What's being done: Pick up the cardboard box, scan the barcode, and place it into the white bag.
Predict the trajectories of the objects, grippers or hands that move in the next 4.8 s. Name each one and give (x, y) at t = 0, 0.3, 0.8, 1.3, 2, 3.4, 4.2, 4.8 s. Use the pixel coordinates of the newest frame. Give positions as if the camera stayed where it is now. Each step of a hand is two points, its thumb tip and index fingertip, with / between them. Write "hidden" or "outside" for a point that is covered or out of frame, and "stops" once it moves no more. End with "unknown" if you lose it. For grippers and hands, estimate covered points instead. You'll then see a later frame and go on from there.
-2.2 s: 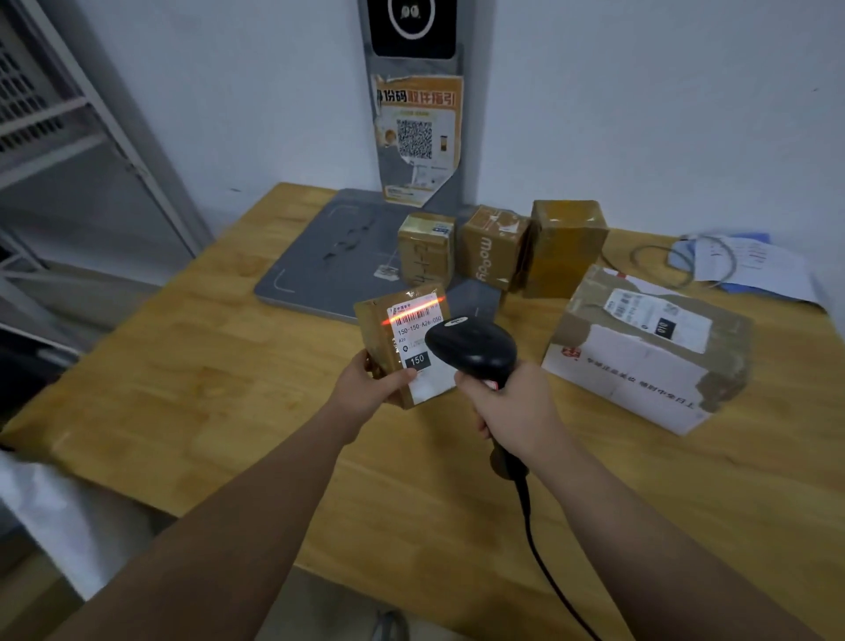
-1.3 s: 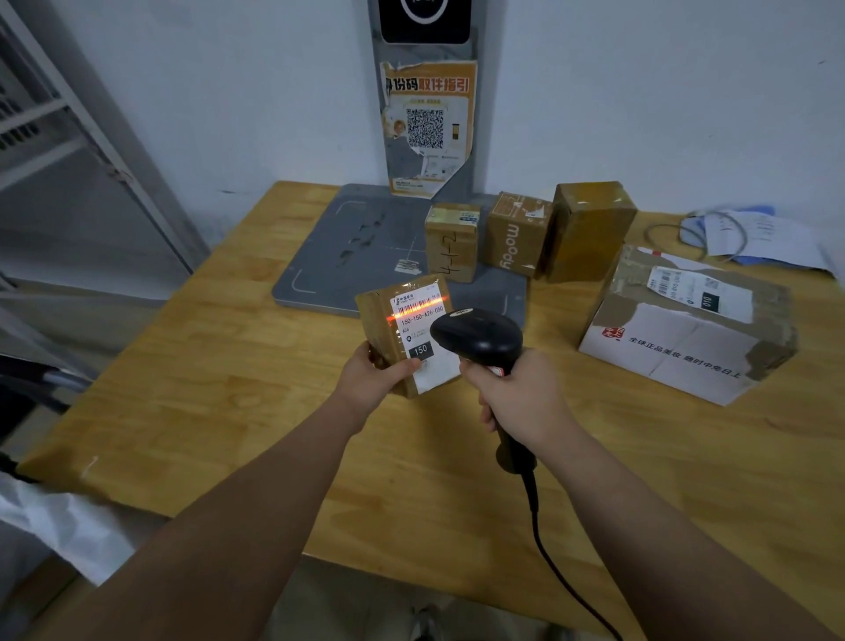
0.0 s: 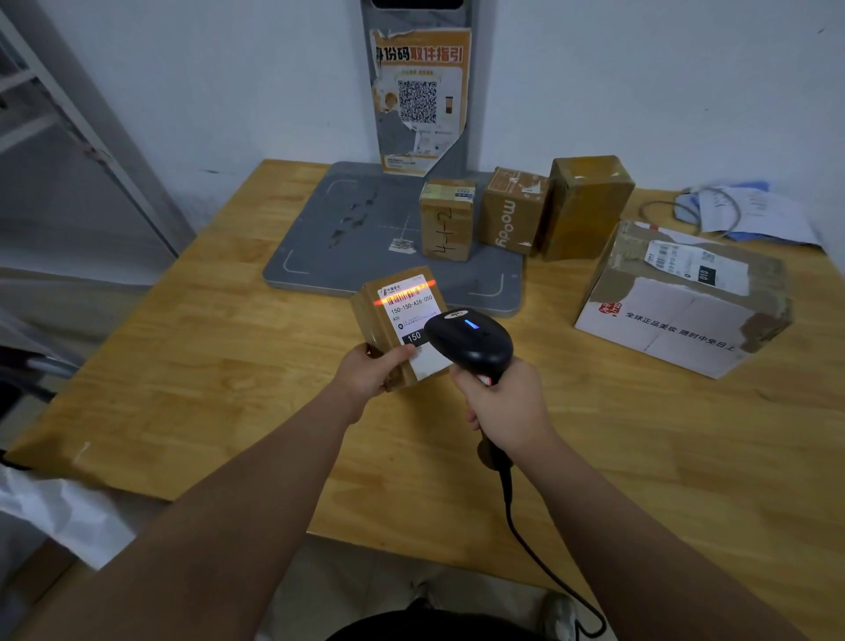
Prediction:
black barcode scanner: (481, 365) (477, 375) (354, 459) (25, 595) (57, 584) (538, 214) (548, 255) (597, 281)
small cardboard box labeled 150: (403, 326) (400, 335) (263, 433) outside outside hidden hidden hidden
small cardboard box labeled 070: (448, 219) (448, 219) (448, 219) (448, 219) (448, 219) (446, 223) (469, 273) (475, 295)
left hand: (412, 345)/(399, 342) (411, 353)/(397, 347) (293, 447)/(265, 440) outside outside (466, 215)/(432, 195) (480, 284)/(437, 230) (480, 272)/(447, 258)
right hand: (455, 366)/(462, 386) (448, 375)/(455, 396) (317, 475)/(325, 485) outside/(0, 618) (21, 610)/(45, 603) (515, 210)/(527, 217) (526, 217)/(527, 238) (553, 290)/(559, 266)

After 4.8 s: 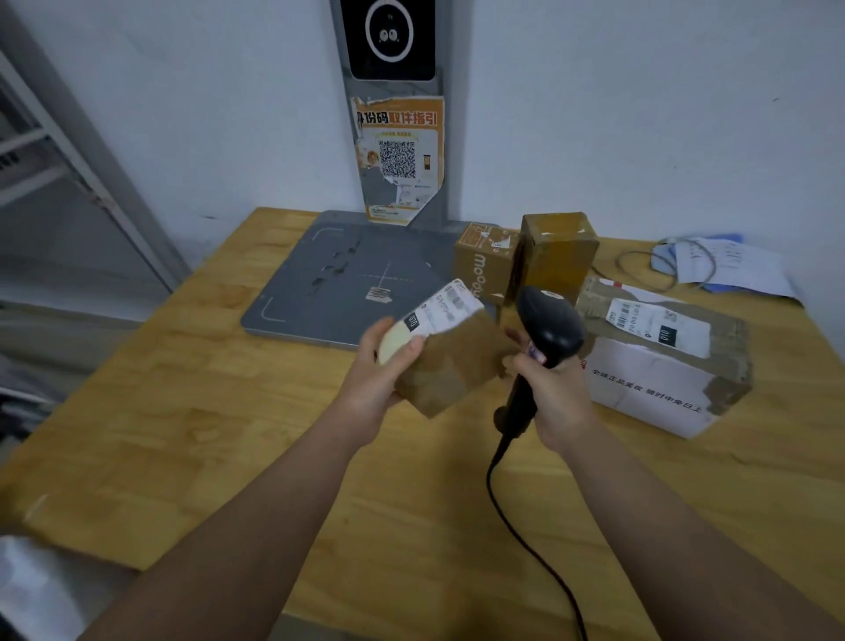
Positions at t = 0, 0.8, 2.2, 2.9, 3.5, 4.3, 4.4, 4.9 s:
black barcode scanner: (543, 348) (551, 346) (473, 424) (29, 618) (86, 605) (286, 466) (379, 435) (582, 326)
small cardboard box labeled 070: (442, 348) (469, 380) (381, 382) outside outside hidden hidden hidden
left hand: (425, 337)/(401, 319) (455, 400)/(447, 372) (379, 419)/(355, 402) outside outside (154, 493)/(162, 458) (245, 449)/(248, 417) (472, 333)/(457, 313)
right hand: (500, 355)/(506, 331) (508, 344)/(527, 328) (440, 428)/(453, 460) outside/(3, 637) outside/(65, 638) (276, 493)/(273, 490) (361, 457)/(365, 458) (559, 343)/(568, 345)

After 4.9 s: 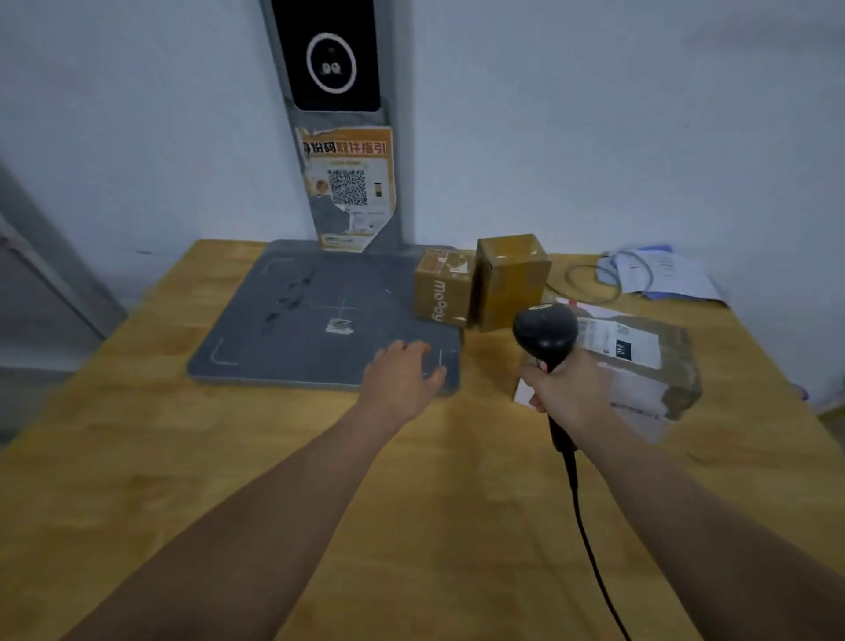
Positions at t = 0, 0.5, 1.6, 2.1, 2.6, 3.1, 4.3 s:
black barcode scanner: (548, 350) (513, 274) (535, 398) (544, 428) (534, 455) (515, 476) (347, 558)
small cardboard box printed 'moody': (444, 286) (449, 288) (463, 380) (449, 413) (413, 423) (401, 426) (304, 486)
left hand: (442, 365)/(425, 345) (471, 273)/(441, 238) (479, 412)/(445, 377) (433, 443)/(431, 443) (421, 460)/(402, 453) (410, 464)/(388, 455) (276, 561)/(264, 554)
right hand: (528, 368)/(537, 370) (492, 285)/(500, 282) (491, 386)/(492, 369) (500, 430)/(497, 417) (500, 456)/(507, 473) (487, 482)/(495, 511) (303, 597)/(321, 615)

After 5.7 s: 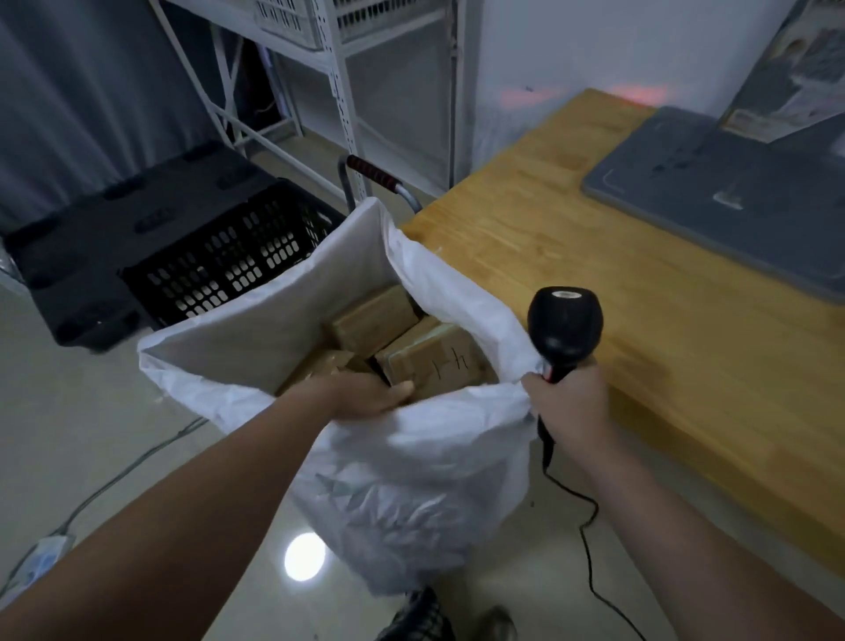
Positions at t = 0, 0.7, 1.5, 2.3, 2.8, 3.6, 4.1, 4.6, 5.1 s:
black barcode scanner: (564, 338) (522, 395) (671, 359) outside outside outside outside outside outside
large white woven bag: (363, 390) (346, 391) (333, 364) stops
left hand: (422, 385)/(396, 390) (416, 461)/(410, 456) (563, 329)/(546, 332) outside outside outside outside outside outside
right hand: (529, 378)/(546, 377) (505, 431)/(510, 421) (645, 388)/(665, 388) outside outside outside outside outside outside

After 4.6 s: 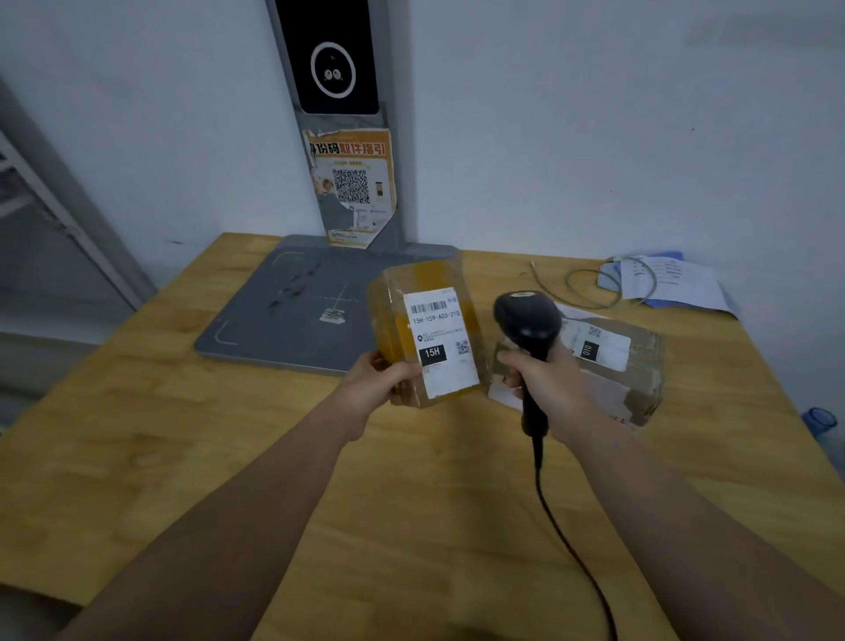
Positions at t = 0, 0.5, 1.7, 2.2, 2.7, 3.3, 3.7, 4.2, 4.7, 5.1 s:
black barcode scanner: (531, 341) (485, 386) (327, 476) outside outside outside (450, 565) (652, 408) (651, 362) (573, 419)
yellow-taped cardboard box: (426, 332) (401, 353) (238, 464) outside outside outside hidden hidden hidden hidden
large white and brown cardboard box: (588, 366) (588, 366) (588, 366) (588, 366) (588, 366) (588, 366) (588, 366) (588, 366) (570, 370) (504, 358)
left hand: (421, 365)/(411, 353) (408, 386)/(373, 369) (246, 503)/(222, 489) outside outside outside/(25, 635) (308, 555)/(320, 511) (517, 402)/(493, 379) (545, 334)/(511, 329) (489, 314)/(479, 283)
right hand: (500, 353)/(505, 347) (460, 381)/(468, 410) (292, 499)/(304, 517) outside outside outside (421, 588)/(434, 593) (631, 428)/(649, 437) (624, 381)/(626, 380) (541, 442)/(543, 434)

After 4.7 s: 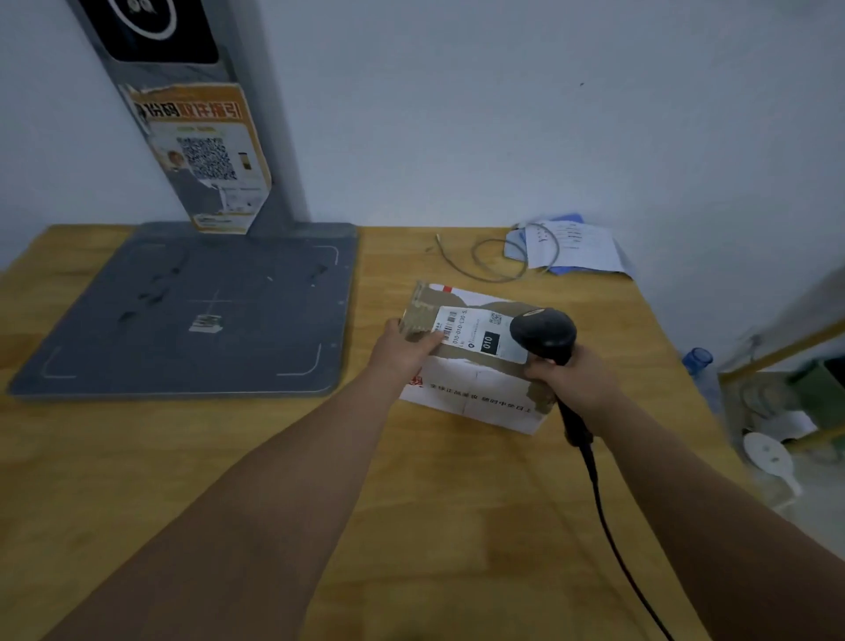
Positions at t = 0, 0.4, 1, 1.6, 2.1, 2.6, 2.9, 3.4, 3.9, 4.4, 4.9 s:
black barcode scanner: (551, 350) (473, 431) (520, 460) (528, 448) (505, 422) (512, 426) (510, 437) (514, 447) (488, 453) (409, 479) outside
large white and brown cardboard box: (478, 357) (400, 358) (402, 369) (398, 371) (394, 366) (397, 365) (399, 366) (401, 370) (350, 391) (312, 454) outside
left hand: (443, 329)/(410, 324) (367, 323)/(352, 285) (372, 322)/(377, 294) (434, 351)/(438, 273) (433, 322)/(406, 272) (436, 322)/(407, 269) (435, 322)/(410, 271) (435, 328)/(405, 271) (342, 434)/(271, 328) (236, 530)/(161, 494) outside
right hand: (526, 373)/(529, 371) (441, 463)/(441, 454) (491, 478)/(510, 493) (492, 467)/(498, 461) (477, 440)/(487, 447) (487, 451)/(495, 457) (486, 461)/(493, 469) (485, 467)/(494, 419) (467, 464)/(475, 424) (385, 475)/(399, 442) outside

